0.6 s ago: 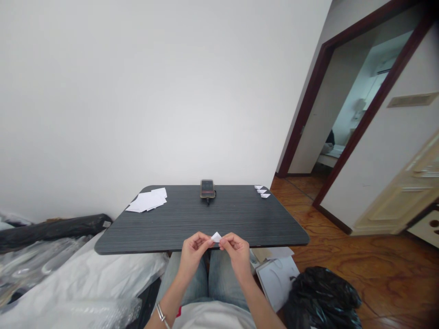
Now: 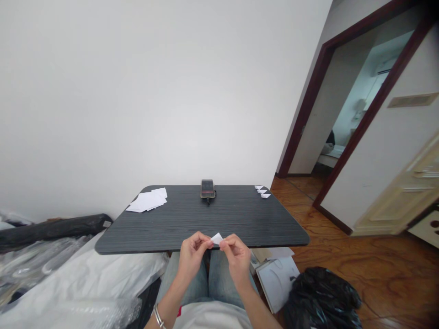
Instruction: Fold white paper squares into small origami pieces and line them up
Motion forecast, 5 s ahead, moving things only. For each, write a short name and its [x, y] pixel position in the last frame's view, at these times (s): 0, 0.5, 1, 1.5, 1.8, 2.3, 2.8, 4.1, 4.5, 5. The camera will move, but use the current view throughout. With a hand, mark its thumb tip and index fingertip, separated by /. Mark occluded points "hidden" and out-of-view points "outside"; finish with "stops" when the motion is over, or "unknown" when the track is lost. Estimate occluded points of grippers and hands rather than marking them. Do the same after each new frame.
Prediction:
left hand: [213, 241]/[211, 245] [213, 238]/[213, 242] [210, 235]/[215, 243] [215, 241]/[215, 240] [216, 242]/[215, 239] [213, 240]/[211, 237] [209, 236]/[213, 235] [211, 238]/[211, 238] [211, 239]/[212, 241] [211, 241]/[216, 242]
right hand: [223, 241]/[222, 250] [224, 238]/[223, 247] [223, 238]/[223, 248] [220, 240]/[223, 243] [220, 240]/[224, 243] [218, 239]/[217, 246] [218, 239]/[220, 251] [217, 240]/[217, 237] [222, 237]/[222, 235] [223, 236]/[222, 234]

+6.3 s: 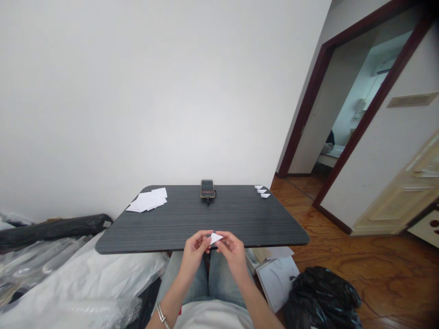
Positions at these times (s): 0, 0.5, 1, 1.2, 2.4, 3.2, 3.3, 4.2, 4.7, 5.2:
left hand: [213, 238]/[214, 234] [217, 243]/[218, 236] [216, 246]/[218, 239] [216, 245]/[217, 239] [217, 244]/[214, 237] [218, 245]/[210, 242] [218, 245]/[212, 241] [220, 247]/[219, 253] [213, 244]/[213, 253] [213, 241]/[215, 250]
right hand: [216, 242]/[215, 234] [219, 240]/[218, 228] [219, 242]/[215, 237] [218, 243]/[215, 238] [220, 241]/[217, 245] [216, 243]/[213, 247] [216, 243]/[214, 248] [221, 240]/[222, 250] [218, 242]/[216, 246] [219, 238]/[220, 247]

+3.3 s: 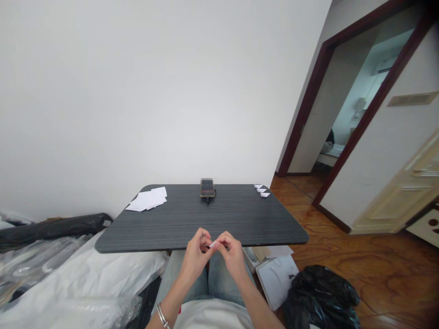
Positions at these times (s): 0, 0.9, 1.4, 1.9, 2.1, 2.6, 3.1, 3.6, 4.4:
left hand: [218, 243]/[212, 240] [220, 245]/[218, 252] [213, 243]/[213, 252] [213, 240]/[214, 249] [211, 238]/[211, 250] [213, 238]/[212, 250] [214, 237]/[213, 249] [214, 240]/[216, 238] [212, 240]/[215, 239]
right hand: [215, 242]/[214, 247] [220, 239]/[222, 248] [217, 241]/[216, 245] [219, 237]/[220, 246] [216, 240]/[219, 253] [219, 238]/[219, 252] [217, 239]/[218, 245] [221, 236]/[221, 242] [217, 240]/[216, 239]

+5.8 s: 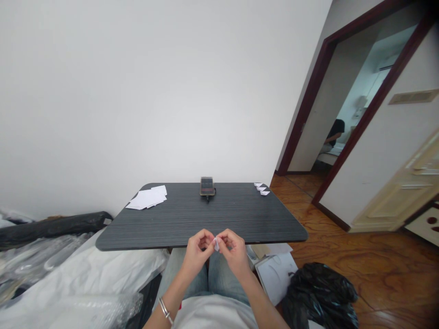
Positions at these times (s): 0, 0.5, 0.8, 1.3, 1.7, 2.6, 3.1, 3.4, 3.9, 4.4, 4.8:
left hand: [218, 240]/[215, 243] [217, 242]/[213, 244] [215, 240]/[211, 241] [208, 234]/[207, 233] [216, 243]/[214, 236] [213, 239]/[212, 240] [212, 241]/[213, 245] [212, 239]/[211, 245] [213, 237]/[209, 242] [216, 240]/[211, 231] [215, 239]/[210, 234]
right hand: [218, 239]/[217, 244] [217, 240]/[217, 246] [219, 237]/[220, 241] [227, 230]/[223, 234] [224, 232]/[222, 236] [215, 242]/[213, 242] [218, 240]/[216, 246] [219, 240]/[217, 246] [217, 237]/[219, 240] [221, 233]/[220, 232] [219, 235]/[219, 235]

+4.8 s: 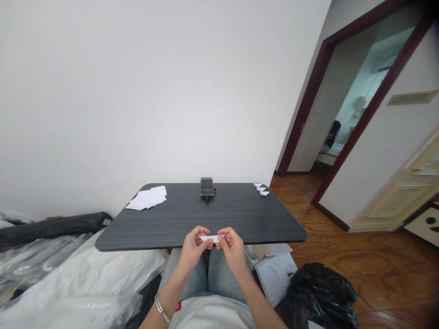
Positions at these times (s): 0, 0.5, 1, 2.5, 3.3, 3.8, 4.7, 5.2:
right hand: [219, 235]/[219, 235] [222, 233]/[221, 229] [215, 238]/[217, 229] [219, 240]/[213, 229] [217, 242]/[211, 229] [216, 241]/[211, 231] [216, 241]/[212, 234] [218, 241]/[216, 236]

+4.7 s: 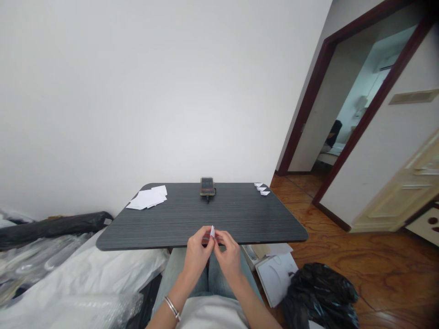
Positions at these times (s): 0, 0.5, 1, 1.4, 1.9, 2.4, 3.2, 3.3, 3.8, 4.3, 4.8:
left hand: [212, 237]/[217, 231] [213, 239]/[216, 233] [213, 242]/[217, 239] [211, 241]/[214, 238] [212, 239]/[214, 230] [214, 236]/[212, 238] [213, 235]/[211, 240] [214, 235]/[213, 237] [215, 237]/[217, 232] stops
right hand: [216, 240]/[212, 234] [218, 241]/[216, 235] [220, 242]/[217, 238] [221, 241]/[216, 244] stops

